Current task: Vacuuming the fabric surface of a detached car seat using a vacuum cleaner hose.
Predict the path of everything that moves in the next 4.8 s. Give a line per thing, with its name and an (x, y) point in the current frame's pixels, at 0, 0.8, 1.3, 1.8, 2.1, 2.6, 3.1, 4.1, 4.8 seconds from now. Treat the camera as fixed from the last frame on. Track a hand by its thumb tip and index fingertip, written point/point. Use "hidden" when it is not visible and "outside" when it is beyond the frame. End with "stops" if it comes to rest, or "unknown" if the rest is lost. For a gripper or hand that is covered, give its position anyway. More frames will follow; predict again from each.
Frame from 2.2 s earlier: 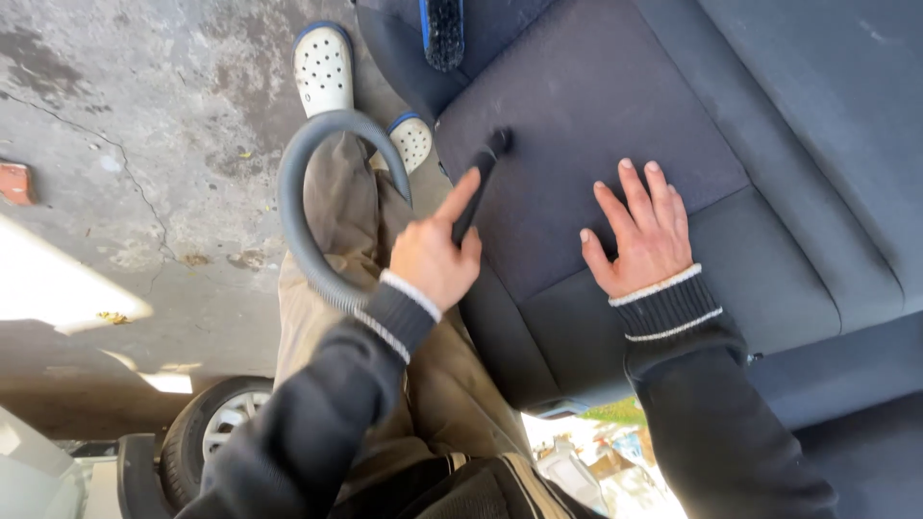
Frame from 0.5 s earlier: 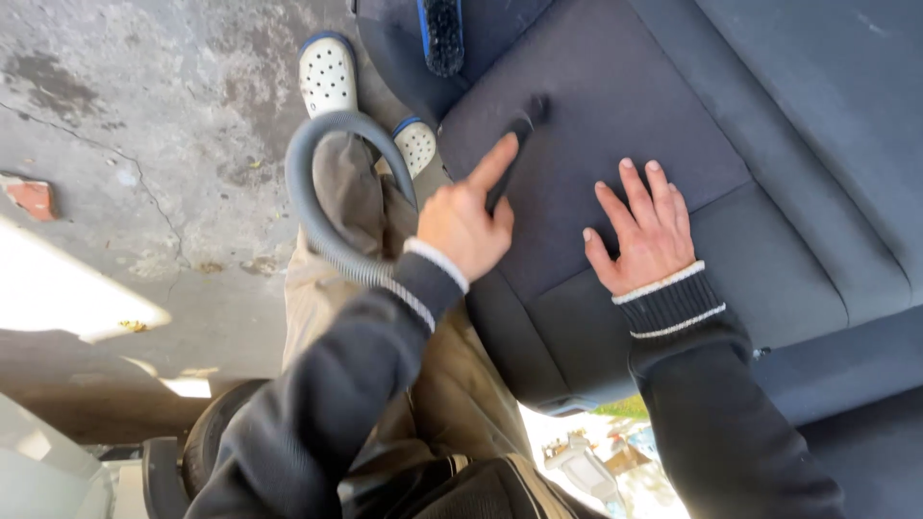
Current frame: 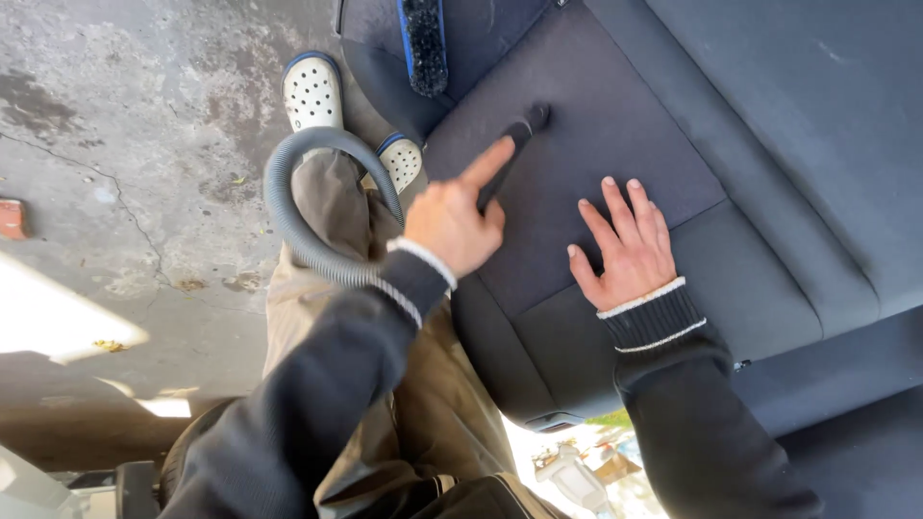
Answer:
grey vacuum hose with black nozzle: (508, 156) (537, 148) (526, 110) (523, 93) (598, 172) (536, 130) (509, 76) (571, 103) (483, 96)
left hand: (483, 210)/(506, 142) (510, 208)/(536, 135) (505, 159)/(533, 86) (501, 143)/(534, 70) (553, 243)/(592, 176) (497, 188)/(539, 126) (489, 118)/(516, 51) (540, 154)/(583, 82) (473, 143)/(489, 79)

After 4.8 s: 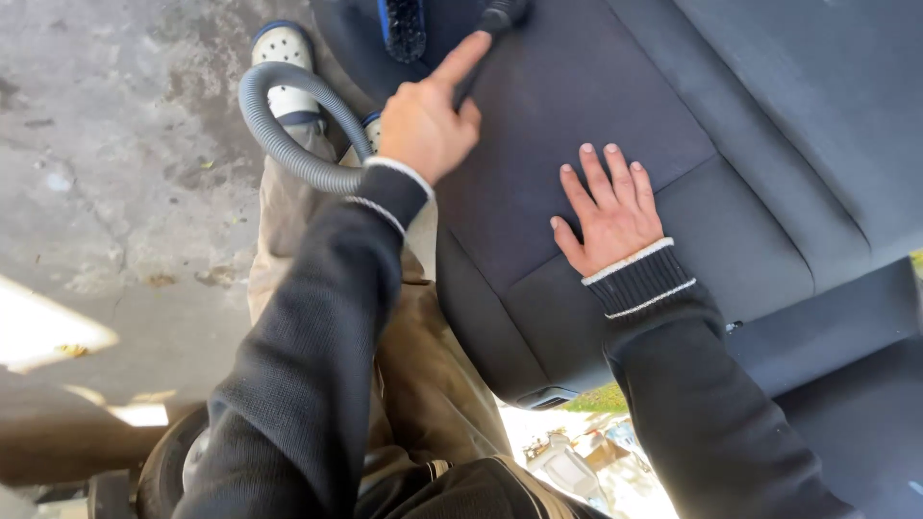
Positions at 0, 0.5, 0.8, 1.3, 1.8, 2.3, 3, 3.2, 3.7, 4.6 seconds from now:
grey vacuum hose with black nozzle: (477, 55) (471, 58) (472, 75) (472, 73) (514, 128) (534, 196) (458, 125) (489, 204) (449, 168) (424, 142)
left hand: (467, 107)/(484, 36) (474, 111)/(498, 40) (462, 135)/(474, 61) (465, 133)/(470, 63) (508, 176)/(522, 110) (512, 260)/(530, 195) (459, 176)/(468, 119) (467, 264)/(483, 203) (437, 216)/(449, 163) (418, 192)/(423, 134)

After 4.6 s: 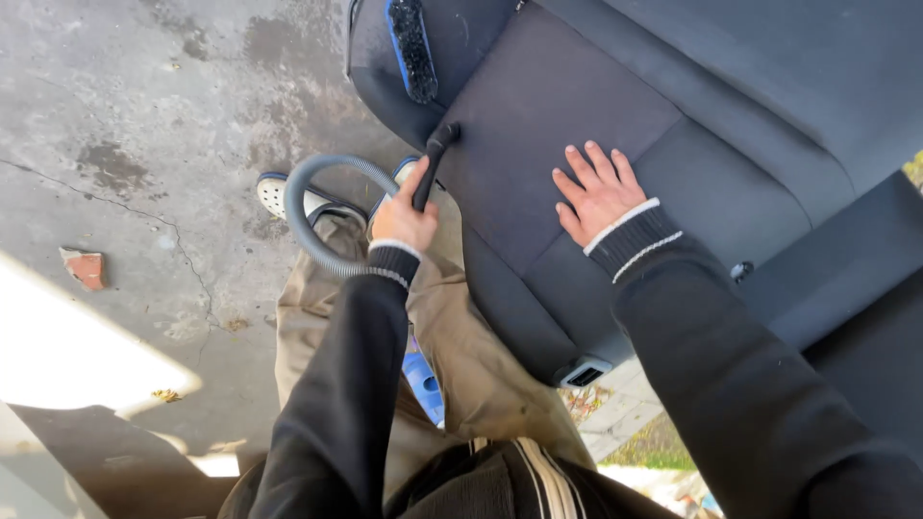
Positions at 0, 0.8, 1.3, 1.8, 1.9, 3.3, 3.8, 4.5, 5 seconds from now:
grey vacuum hose with black nozzle: (430, 166) (431, 198) (431, 210) (489, 272) (513, 297) (464, 196) (498, 221) (481, 186) (487, 166)
left hand: (431, 206)/(429, 160) (431, 237)/(430, 195) (438, 253)/(432, 210) (481, 321)/(489, 271) (495, 341)/(504, 292) (454, 244)/(463, 196) (479, 272)/(497, 227) (465, 234)/(483, 186) (475, 219)/(492, 171)
right hand: (561, 207)/(559, 171) (562, 199)/(558, 166) (564, 209)/(559, 175) (569, 201)/(565, 171) (571, 203)/(566, 171) (575, 232)/(577, 195) (573, 233)/(577, 196) (572, 241)/(584, 205) (576, 249)/(588, 215)

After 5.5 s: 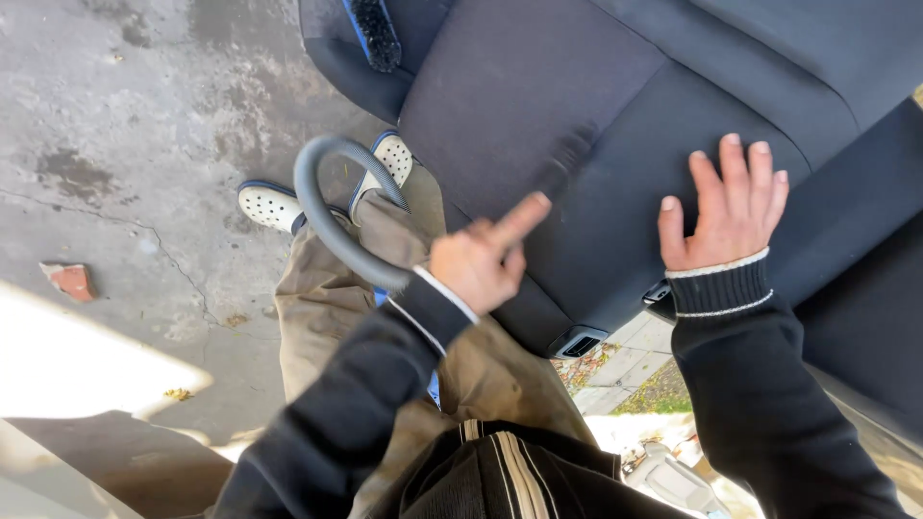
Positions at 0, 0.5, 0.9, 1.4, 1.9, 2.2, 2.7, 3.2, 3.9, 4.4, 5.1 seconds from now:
grey vacuum hose with black nozzle: (544, 189) (541, 180) (551, 126) (529, 75) (595, 152) (619, 186) (567, 171) (551, 180) (549, 215) (522, 243) (521, 230)
left hand: (458, 204)/(471, 150) (499, 234)/(533, 181) (509, 188)/(549, 130) (515, 137)/(535, 72) (561, 218)/(591, 163) (584, 252)/(618, 208) (541, 228)/(563, 175) (525, 234)/(547, 183) (516, 262)/(542, 220) (496, 293)/(514, 250) (497, 281)/(517, 234)
right hand: (636, 202)/(655, 159) (687, 209)/(730, 161) (688, 206)/(725, 159) (672, 225)/(714, 170) (671, 206)/(712, 150) (679, 202)/(729, 141) (697, 226)/(740, 194) (682, 229)/(726, 199) (640, 271)/(681, 242) (638, 276)/(683, 249) (632, 270)/(678, 243)

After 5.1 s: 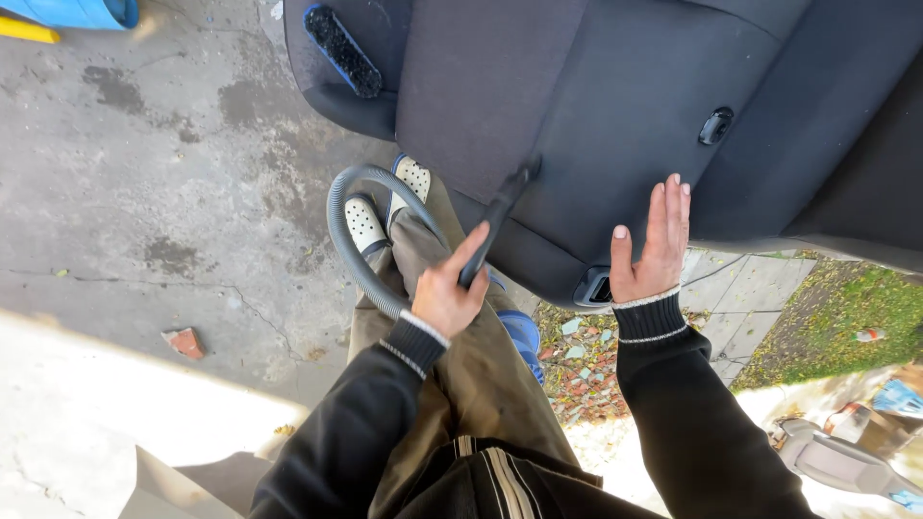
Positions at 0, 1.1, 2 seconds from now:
grey vacuum hose with black nozzle: (493, 221) (500, 219) (398, 306)
left hand: (486, 274)/(489, 226) (490, 271)/(495, 222) (418, 299)/(410, 291)
right hand: (618, 227)/(656, 185) (611, 220)/(648, 176) (421, 410)/(394, 324)

